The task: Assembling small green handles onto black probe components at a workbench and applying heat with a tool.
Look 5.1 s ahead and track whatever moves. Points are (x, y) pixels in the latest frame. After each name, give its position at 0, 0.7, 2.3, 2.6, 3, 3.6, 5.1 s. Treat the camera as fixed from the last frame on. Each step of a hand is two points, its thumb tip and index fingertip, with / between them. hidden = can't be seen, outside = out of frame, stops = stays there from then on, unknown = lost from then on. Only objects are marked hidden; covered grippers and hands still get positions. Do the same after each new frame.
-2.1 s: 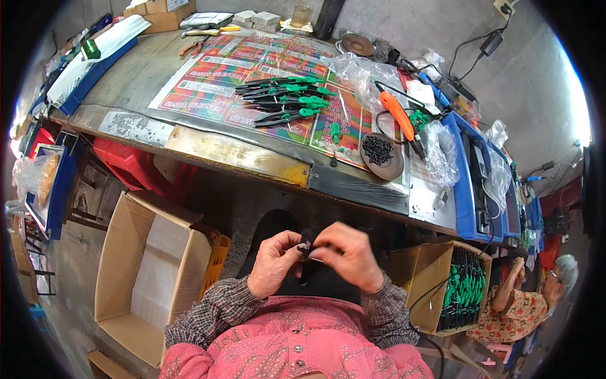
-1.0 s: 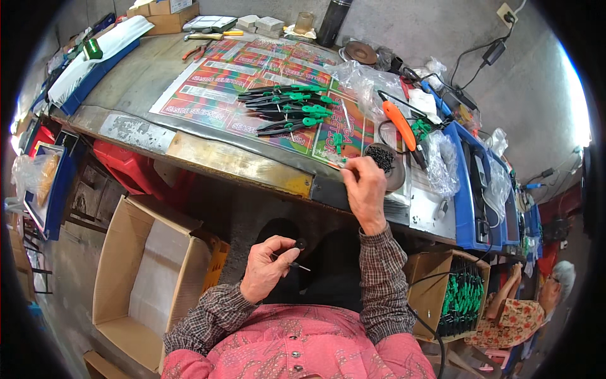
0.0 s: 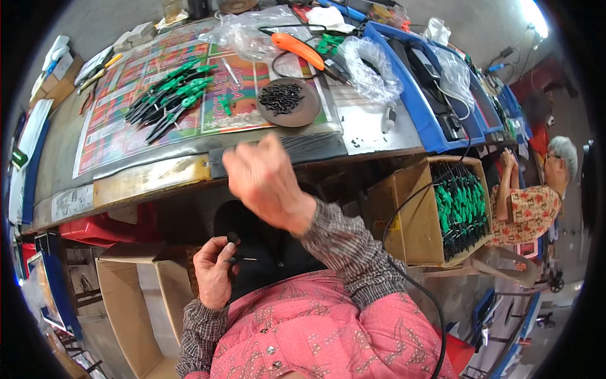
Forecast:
black compass-like probe body: (232, 249) (258, 231) (268, 251) (264, 255) (266, 260) (267, 259) (260, 257)
tiny metal spring pin: hidden hidden hidden (277, 244) (269, 250) (264, 248) (260, 238)
left hand: (231, 245)/(232, 242) (258, 227)/(257, 225) (268, 252)/(271, 248) (265, 257)/(268, 253) (270, 261)/(271, 253) (272, 261)/(270, 255) (259, 254)/(262, 250)
right hand: (237, 172)/(238, 172) (339, 194)/(343, 192) (277, 245)/(271, 236) (283, 241)/(279, 233) (274, 245)/(273, 242) (267, 248)/(268, 244) (267, 274)/(262, 262)

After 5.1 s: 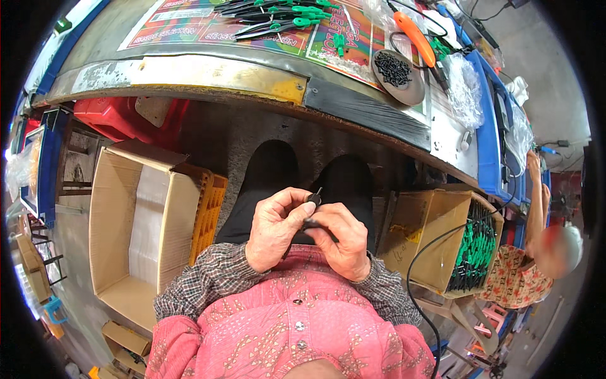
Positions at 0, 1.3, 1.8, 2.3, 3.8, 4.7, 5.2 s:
right hand: (308, 231)/(312, 216) (316, 216)/(315, 218) (314, 218)/(311, 219) stops

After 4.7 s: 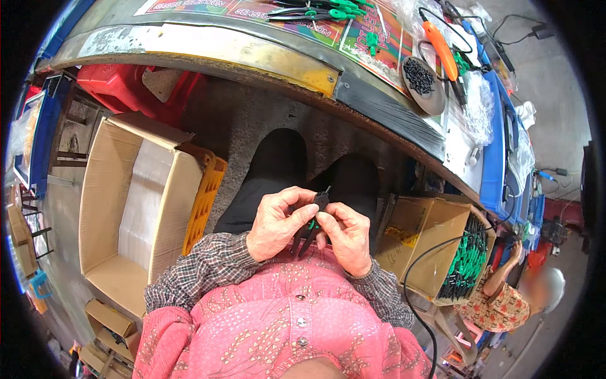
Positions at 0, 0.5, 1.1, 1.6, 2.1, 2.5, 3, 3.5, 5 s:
black compass-like probe body: (314, 215) (316, 214) (316, 214) (315, 215) (312, 214) (311, 214) (312, 214) (312, 216) (318, 201)
right hand: (321, 215)/(318, 218) (321, 215)/(318, 214) (321, 215)/(319, 214) (319, 216)/(316, 215) (316, 215)/(314, 215) (315, 216)/(313, 215) (316, 216)/(315, 215) (316, 217)/(315, 216) (360, 158)/(360, 153)

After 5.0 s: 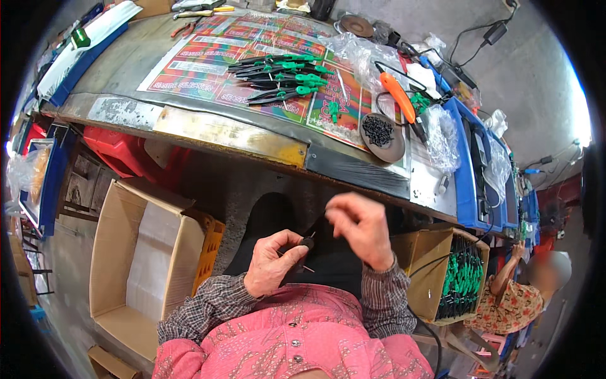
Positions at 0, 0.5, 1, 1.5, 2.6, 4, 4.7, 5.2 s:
black compass-like probe body: (303, 250) (289, 240) (286, 244) (304, 262) (307, 268) (306, 269) (295, 290) (294, 291)
green plastic handle: hidden hidden (340, 127) (333, 228) (327, 252) (316, 261) (309, 264) (306, 265)
tiny metal spring pin: (313, 234) (298, 224) (295, 226) (316, 246) hidden hidden hidden hidden
left hand: (305, 249)/(306, 247) (291, 240)/(291, 240) (289, 242)/(290, 241) (306, 260)/(306, 258) (309, 272)/(308, 265) (308, 272)/(306, 271) (305, 274)/(301, 278) (303, 273)/(301, 278)
right hand: (331, 212)/(331, 208) (337, 117)/(333, 108) (341, 135)/(340, 121) (342, 224)/(340, 216) (331, 243)/(333, 243) (317, 251)/(319, 250) (309, 251)/(307, 256) unknown

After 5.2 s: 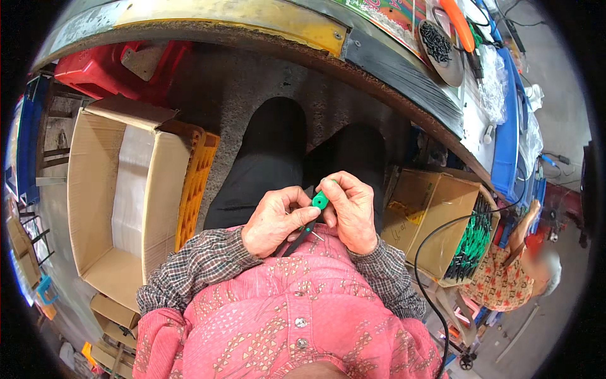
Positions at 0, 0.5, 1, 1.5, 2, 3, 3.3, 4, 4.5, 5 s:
black compass-like probe body: (302, 234) (302, 225) (305, 201) (306, 194) (312, 196) (312, 197) (314, 199) (319, 179) (319, 182) (307, 198)
green plastic handle: (321, 200) (321, 193) (328, 164) (326, 159) (330, 155) (330, 153) (332, 156) (338, 158) (337, 165) (330, 166)
left hand: (316, 210)/(311, 216) (318, 204)/(315, 205) (320, 182)/(317, 181) (320, 175)/(316, 176) (324, 174)/(321, 173) (324, 171)/(322, 171) (327, 175)/(323, 174) (324, 183)/(324, 173) (325, 186)/(325, 177) (318, 189)/(317, 184)

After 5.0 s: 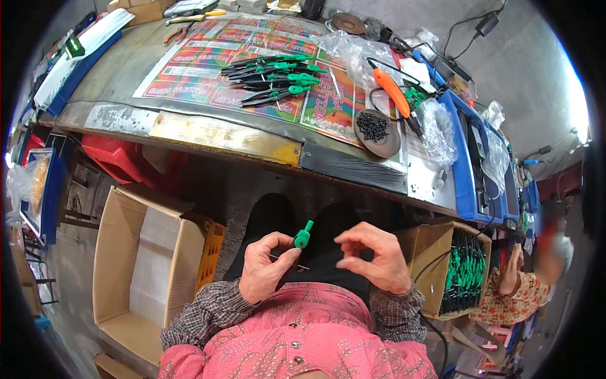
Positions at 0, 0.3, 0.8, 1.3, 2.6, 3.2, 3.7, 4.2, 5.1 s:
black compass-like probe body: (291, 260) (289, 263) (290, 278) (280, 268) (290, 253) (283, 254) (285, 254) (285, 254) (280, 257)
green plastic handle: (303, 237) (301, 241) (305, 253) (291, 245) (300, 234) (292, 234) stops
left hand: (297, 253)/(297, 250) (296, 256)/(295, 253) (300, 267)/(299, 264) (288, 259)/(286, 257) (295, 244)/(295, 245) (289, 245)/(287, 246) (287, 246)/(286, 246) (288, 245)/(287, 244) (283, 248)/(282, 248)
right hand: (338, 265)/(340, 242) (399, 330)/(397, 306) outside (472, 254)/(469, 242) (389, 150)/(393, 145) (350, 124)/(351, 123) (350, 128)/(352, 126) (345, 118)/(344, 116) (344, 118)/(345, 119)

